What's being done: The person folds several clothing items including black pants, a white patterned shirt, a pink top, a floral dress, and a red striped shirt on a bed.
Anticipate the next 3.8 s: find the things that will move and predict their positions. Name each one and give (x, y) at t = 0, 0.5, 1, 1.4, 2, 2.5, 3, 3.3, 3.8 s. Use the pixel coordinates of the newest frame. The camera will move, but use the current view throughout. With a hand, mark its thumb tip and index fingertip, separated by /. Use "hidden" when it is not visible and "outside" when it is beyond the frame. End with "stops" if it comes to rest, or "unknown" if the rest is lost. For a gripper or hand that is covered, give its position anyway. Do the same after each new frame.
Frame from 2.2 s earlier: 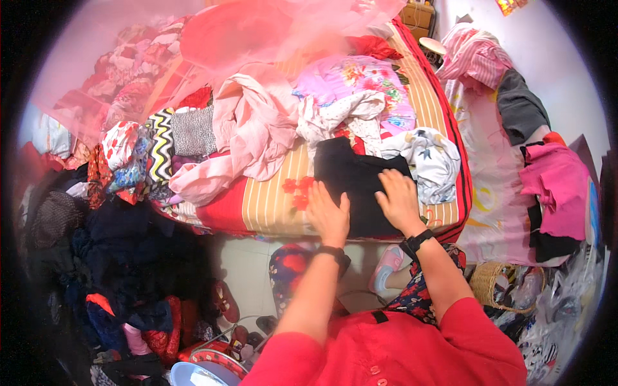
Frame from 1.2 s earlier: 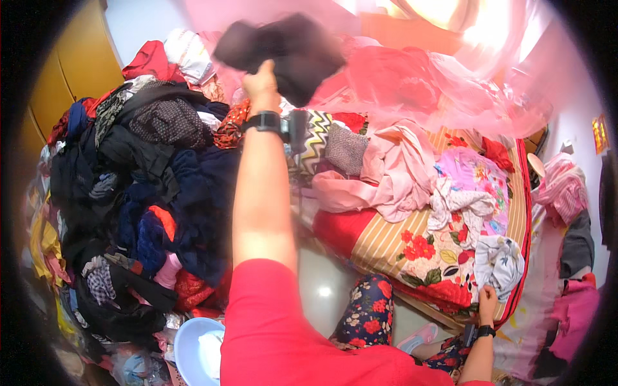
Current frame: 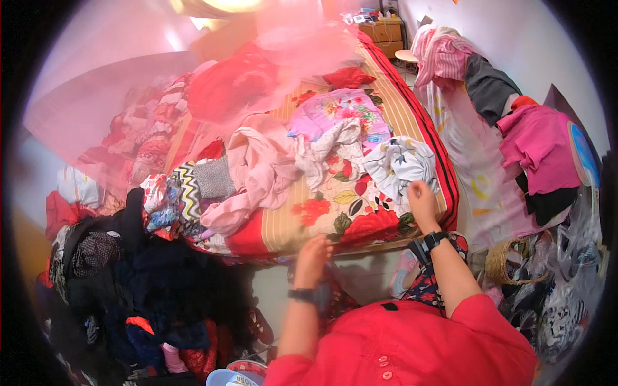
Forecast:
white tulip-print shirt: (402, 167) (398, 168) (349, 238) (348, 275) (360, 260) (359, 268) (320, 241) (255, 266) (267, 208)
left hand: (321, 237)/(324, 233) (341, 224)/(352, 222) (348, 231)/(356, 220) (360, 274)/(361, 246) (283, 242)/(287, 235) (282, 215)/(288, 206) (205, 137)/(210, 110) (82, 115)/(91, 97) (117, 46)/(138, 29)
right hand: (407, 190)/(411, 186) (392, 184)/(389, 179) (404, 240)/(400, 233) (364, 262)/(341, 246) (456, 209)/(460, 208) (418, 241)/(413, 224) (391, 258)/(375, 244) (396, 248)/(396, 243) (342, 261)/(336, 252)

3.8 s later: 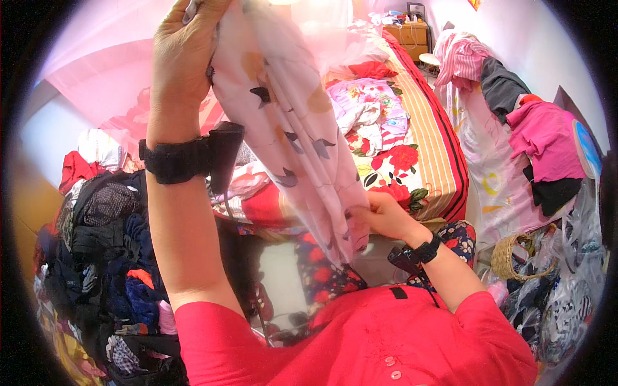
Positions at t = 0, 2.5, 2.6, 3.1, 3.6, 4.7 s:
white tulip-print shirt: (295, 135) (298, 157) (342, 177) (363, 188) (368, 194) (358, 214)
left hand: outside (112, 81)/(119, 73) (196, 98)/(199, 96) (277, 133)/(266, 129) (339, 254)/(337, 252) (271, 273)/(278, 269)
right hand: (352, 211)/(347, 204) outside (459, 26)/(466, 33) (437, 102)/(436, 104) (437, 231)/(433, 234) (502, 180)/(496, 177)

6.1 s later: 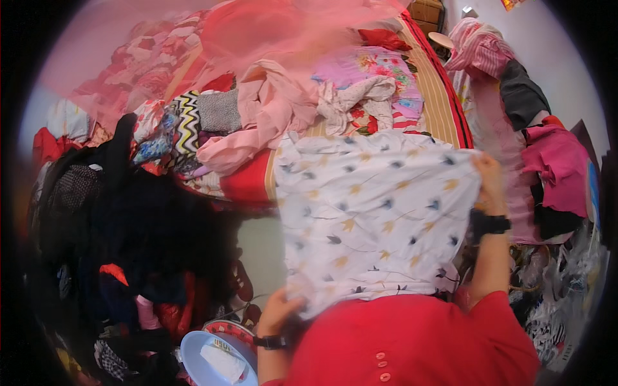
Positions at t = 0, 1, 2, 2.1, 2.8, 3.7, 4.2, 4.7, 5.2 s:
white tulip-print shirt: (372, 217) (380, 228) (424, 214) (423, 213) (411, 186) (378, 71) (358, 73) (416, 153) (392, 200)
left hand: (302, 294)/(306, 287) (320, 295)/(322, 286) (387, 265)/(389, 254) (384, 268)/(386, 257) (312, 97)/(322, 95) unknown
right hand: (472, 156)/(471, 159) (361, 131)/(357, 128) (445, 215)/(447, 210) (448, 211)/(450, 206) (497, 181)/(497, 166) unknown

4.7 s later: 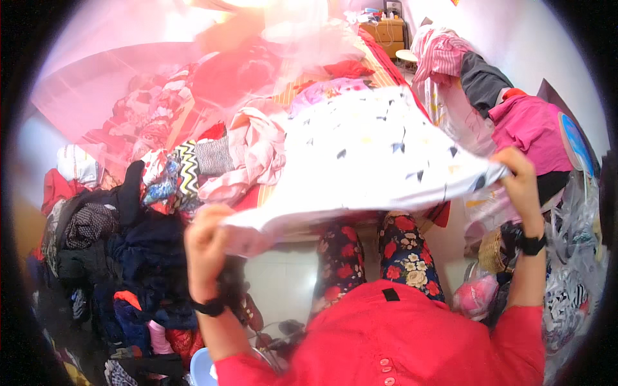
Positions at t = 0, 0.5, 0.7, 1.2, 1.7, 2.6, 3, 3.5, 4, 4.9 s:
white tulip-print shirt: (362, 159) (362, 208) (366, 223) (369, 222) (368, 224) (365, 232) (364, 229) (367, 212) (360, 197) (361, 208)
left hand: (226, 220)/(229, 218) (276, 289)/(281, 287) (272, 295)/(278, 299) (283, 279)/(283, 281) (294, 272)/(295, 277) (290, 224)/(290, 222) (307, 313)/(306, 300) (278, 231)/(277, 236) (285, 247)/(281, 246) (280, 253)/(283, 248)
right hand: (499, 171)/(496, 162) (474, 245)/(474, 243) (485, 255)/(487, 254) (499, 239)/(497, 238) (463, 243)/(463, 238) (418, 193)/(417, 177) (446, 287)/(443, 269) (449, 188)/(447, 185) (445, 219)/(446, 217) (445, 211)/(443, 206)

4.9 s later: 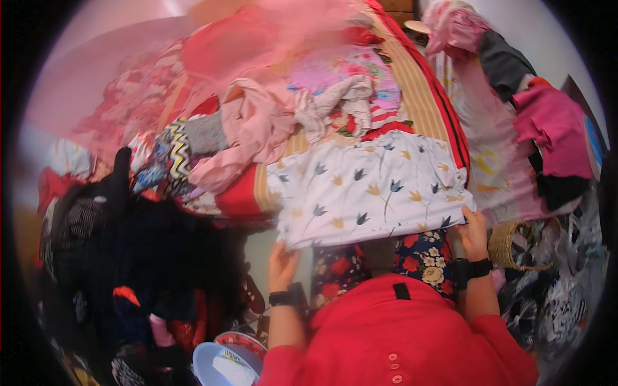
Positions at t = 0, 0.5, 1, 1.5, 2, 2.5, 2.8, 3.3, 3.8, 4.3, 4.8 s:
white tulip-print shirt: (369, 191) (326, 185) (322, 196) (312, 202) (315, 173) (332, 194) (255, 172) (128, 160) stops
pale pink dotted top: (335, 104) (335, 104) (335, 104) (335, 104) (335, 104) (335, 104) (335, 104) (335, 104) (335, 104) (335, 100) (333, 126)
left hand: (280, 239)/(283, 234) (279, 237)/(289, 227) (292, 236)/(298, 227) (273, 239)/(277, 229) (311, 192)/(309, 169) (313, 161)/(317, 155) (214, 132)/(233, 123) (155, 176)/(161, 176) (247, 147)/(241, 141) (315, 115)/(306, 110) (301, 125)/(306, 117)
right hand: (461, 203)/(460, 196) (304, 227)/(301, 212) (346, 257)/(334, 230) (356, 234)/(343, 226) (385, 162)/(388, 162) (401, 188)/(402, 191) (401, 201)/(403, 201) (396, 198)/(398, 197) (400, 213)/(402, 203) (394, 207)/(398, 202) (404, 197)/(406, 194)

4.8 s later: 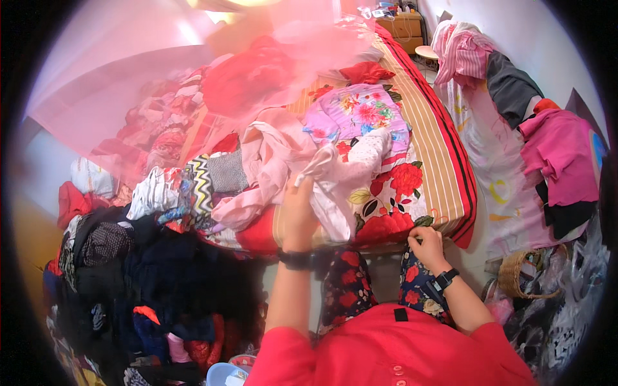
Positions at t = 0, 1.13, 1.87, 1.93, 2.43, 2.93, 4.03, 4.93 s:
pale pink dotted top: (340, 179) (370, 202) (406, 183) (404, 177) (413, 218) (393, 184) (388, 262) (376, 203)
left hand: (311, 177)/(316, 169) (381, 220)/(359, 188) (390, 160)/(394, 131) (377, 175)/(382, 150) (255, 194)/(262, 185) (176, 176)/(180, 156) (253, 312)/(257, 308) (307, 225)/(312, 227)
right hand: (410, 237)/(412, 234) (388, 172)/(392, 182) outside/(460, 18) outside unknown

